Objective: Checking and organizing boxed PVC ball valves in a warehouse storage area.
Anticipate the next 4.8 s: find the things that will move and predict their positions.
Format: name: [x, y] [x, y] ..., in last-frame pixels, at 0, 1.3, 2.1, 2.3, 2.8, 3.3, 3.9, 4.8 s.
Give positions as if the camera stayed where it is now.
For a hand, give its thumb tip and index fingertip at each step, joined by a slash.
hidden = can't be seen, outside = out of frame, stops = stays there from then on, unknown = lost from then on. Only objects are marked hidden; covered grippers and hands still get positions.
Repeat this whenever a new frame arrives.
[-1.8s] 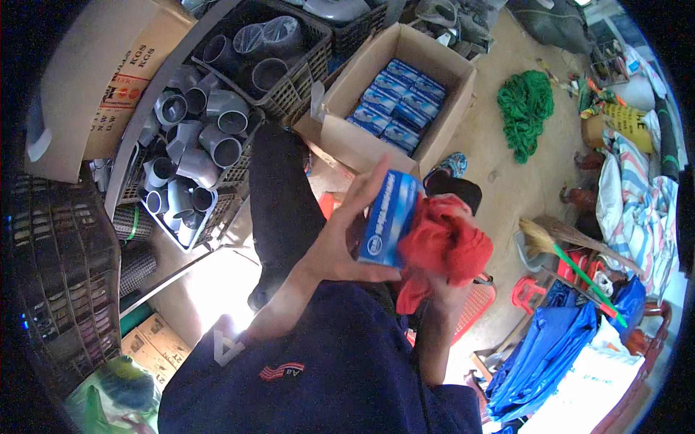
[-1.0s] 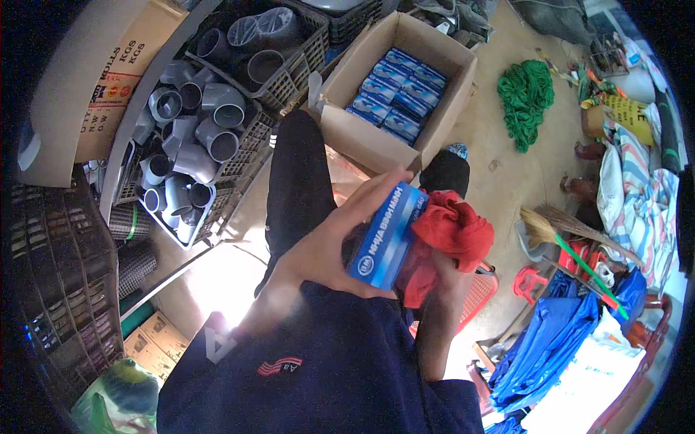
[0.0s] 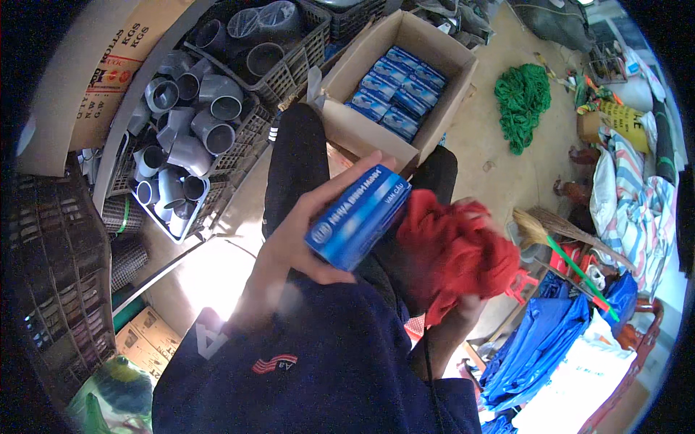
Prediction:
red cloth: [456, 252] [442, 255] [448, 226] [405, 185] [395, 178] [388, 209] [386, 222] [387, 236]
blue ball valve box: [358, 217] [392, 197] [387, 220] [406, 234] [409, 223] [477, 205] [487, 222] [452, 237]
left hand: [365, 273]/[381, 156] [378, 215]/[378, 176] [334, 214]/[386, 192] [363, 240]/[395, 209] [382, 236]/[391, 205] [364, 228]/[364, 198] [366, 248]/[363, 213] [378, 269]/[380, 235]
right hand: [423, 273]/[434, 230] [430, 245]/[467, 225] [415, 234]/[469, 188] [380, 260]/[429, 186] [427, 252]/[437, 190] [505, 225]/[490, 195] [504, 228]/[487, 198] [452, 242]/[464, 186]

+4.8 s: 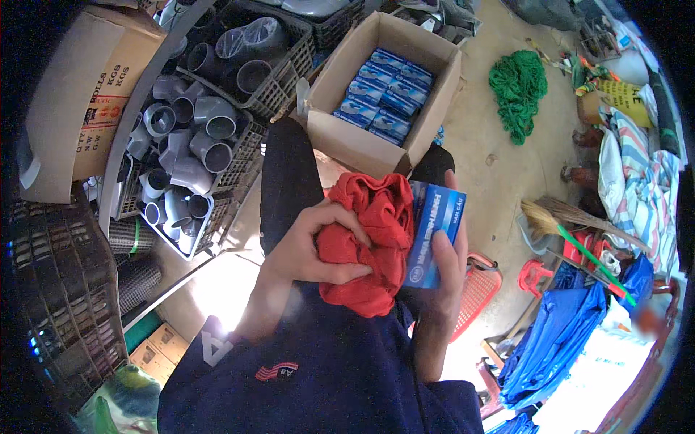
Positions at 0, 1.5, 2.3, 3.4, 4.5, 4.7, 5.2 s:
red cloth: [366, 239] [349, 230] [351, 208] [317, 169] [335, 180] [381, 192] [366, 234]
blue ball valve box: [433, 234] [412, 236] [462, 85] [392, 66] [386, 56] stops
left hand: [360, 272]/[358, 238] [349, 255]/[348, 230] [327, 240]/[325, 213] [296, 195]/[293, 178] [310, 194]/[310, 179] [357, 178]/[360, 171] [372, 202]/[383, 183]
right hand: [429, 239]/[446, 181] [415, 237]/[426, 211] [484, 76]/[448, 69] [411, 58]/[406, 69] [406, 112]/[395, 95] [441, 186]/[412, 140] [355, 281]/[349, 222]

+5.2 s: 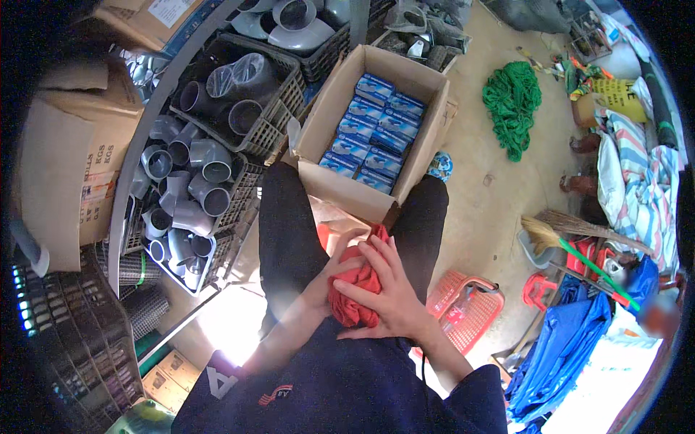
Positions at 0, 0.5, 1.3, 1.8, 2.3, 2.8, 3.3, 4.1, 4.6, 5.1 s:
red cloth: [356, 291] [368, 301] [423, 245] [424, 246] [415, 241] [416, 241] [412, 239] [447, 268] [409, 269] [373, 304]
blue ball valve box: [339, 165] [339, 165] [339, 165] [342, 175] [344, 175] [344, 178] [345, 178] [318, 189] [316, 294] [314, 298]
left hand: [361, 259]/[372, 236] [368, 262]/[389, 257] [347, 163]/[331, 154] [348, 176]/[326, 140] [348, 177]/[338, 135] [349, 180]/[348, 136] [354, 180]/[349, 133] [267, 177]/[312, 133] [308, 266]/[355, 197] [341, 287]/[358, 207]
right hand: [348, 333]/[337, 286] [371, 304]/[353, 292] [418, 259]/[431, 229] [417, 262]/[430, 230] [410, 258]/[419, 225] [409, 258]/[419, 225] [405, 255]/[416, 223] [429, 285]/[454, 248] [383, 290]/[422, 236] [353, 319]/[372, 273]

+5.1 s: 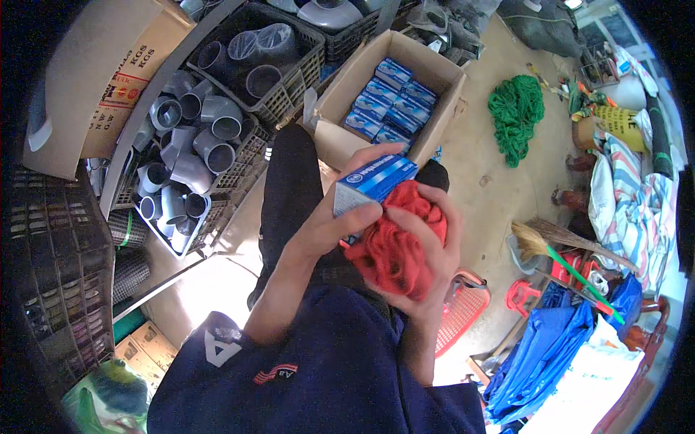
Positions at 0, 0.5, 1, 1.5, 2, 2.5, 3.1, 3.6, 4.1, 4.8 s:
red cloth: [399, 243] [422, 237] [439, 235] [449, 234] [433, 235] [441, 246] [458, 242] [454, 235] [421, 246] [464, 216]
blue ball valve box: [372, 190] [381, 200] [394, 202] [388, 228] [388, 230] [389, 233] [380, 212] [383, 183] [394, 173] [390, 204]
left hand: [379, 208]/[394, 145] [392, 236]/[402, 154] [407, 256]/[414, 158] [390, 266]/[428, 182] [384, 262]/[431, 194] [390, 268]/[430, 186] [354, 175]/[392, 173] [347, 157]/[387, 156] [353, 173]/[388, 161] [324, 187]/[393, 168]
right hand: [371, 263]/[405, 204] [386, 267]/[416, 208] [398, 249]/[430, 204] [420, 252]/[449, 210] [400, 263]/[429, 207] [419, 274]/[440, 219] [431, 253]/[460, 209] [442, 245]/[466, 210] [405, 245]/[439, 207] [432, 219]/[466, 191]

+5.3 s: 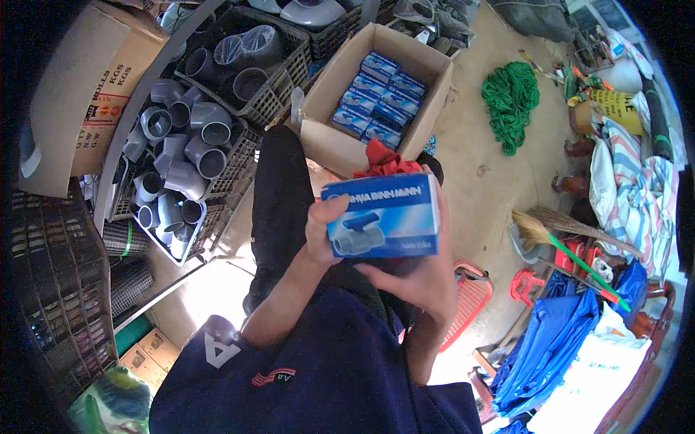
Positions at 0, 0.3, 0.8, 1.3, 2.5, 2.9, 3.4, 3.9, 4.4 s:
red cloth: [388, 163] [384, 164] [375, 198] [368, 208] [364, 220] [330, 182] [305, 178] [310, 178] [305, 178]
blue ball valve box: [381, 217] [405, 217] [470, 198] [463, 209] [422, 246] [438, 199] [400, 131] [391, 85] [416, 82]
left hand: [331, 200]/[378, 182] [347, 214]/[374, 183] [364, 194]/[348, 195] [354, 199]/[341, 198] [368, 212]/[352, 213] [296, 158]/[311, 147] [286, 154]/[303, 148] [293, 148]/[302, 153] [284, 146]/[294, 156]
right hand: [364, 268]/[418, 177] [426, 231]/[436, 179] [497, 220]/[485, 189] [496, 215]/[469, 184] [428, 235]/[438, 182] [474, 193]/[436, 180] [431, 123]/[395, 130] [409, 78]/[393, 85] [433, 78]/[418, 77]

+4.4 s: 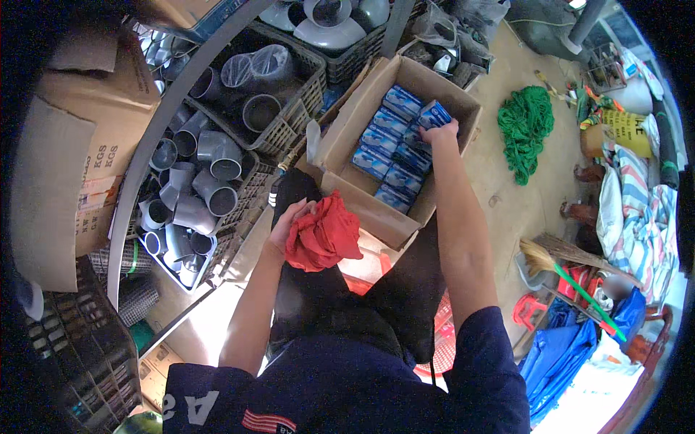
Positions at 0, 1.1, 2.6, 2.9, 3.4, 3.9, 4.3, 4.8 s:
right hand: [453, 115]/[437, 111] [434, 119]/[427, 115] [381, 192]/[379, 183] [383, 195]/[383, 182] [378, 193]/[375, 190] [379, 193]/[375, 188] [379, 198]/[373, 177] [379, 197]/[380, 174]

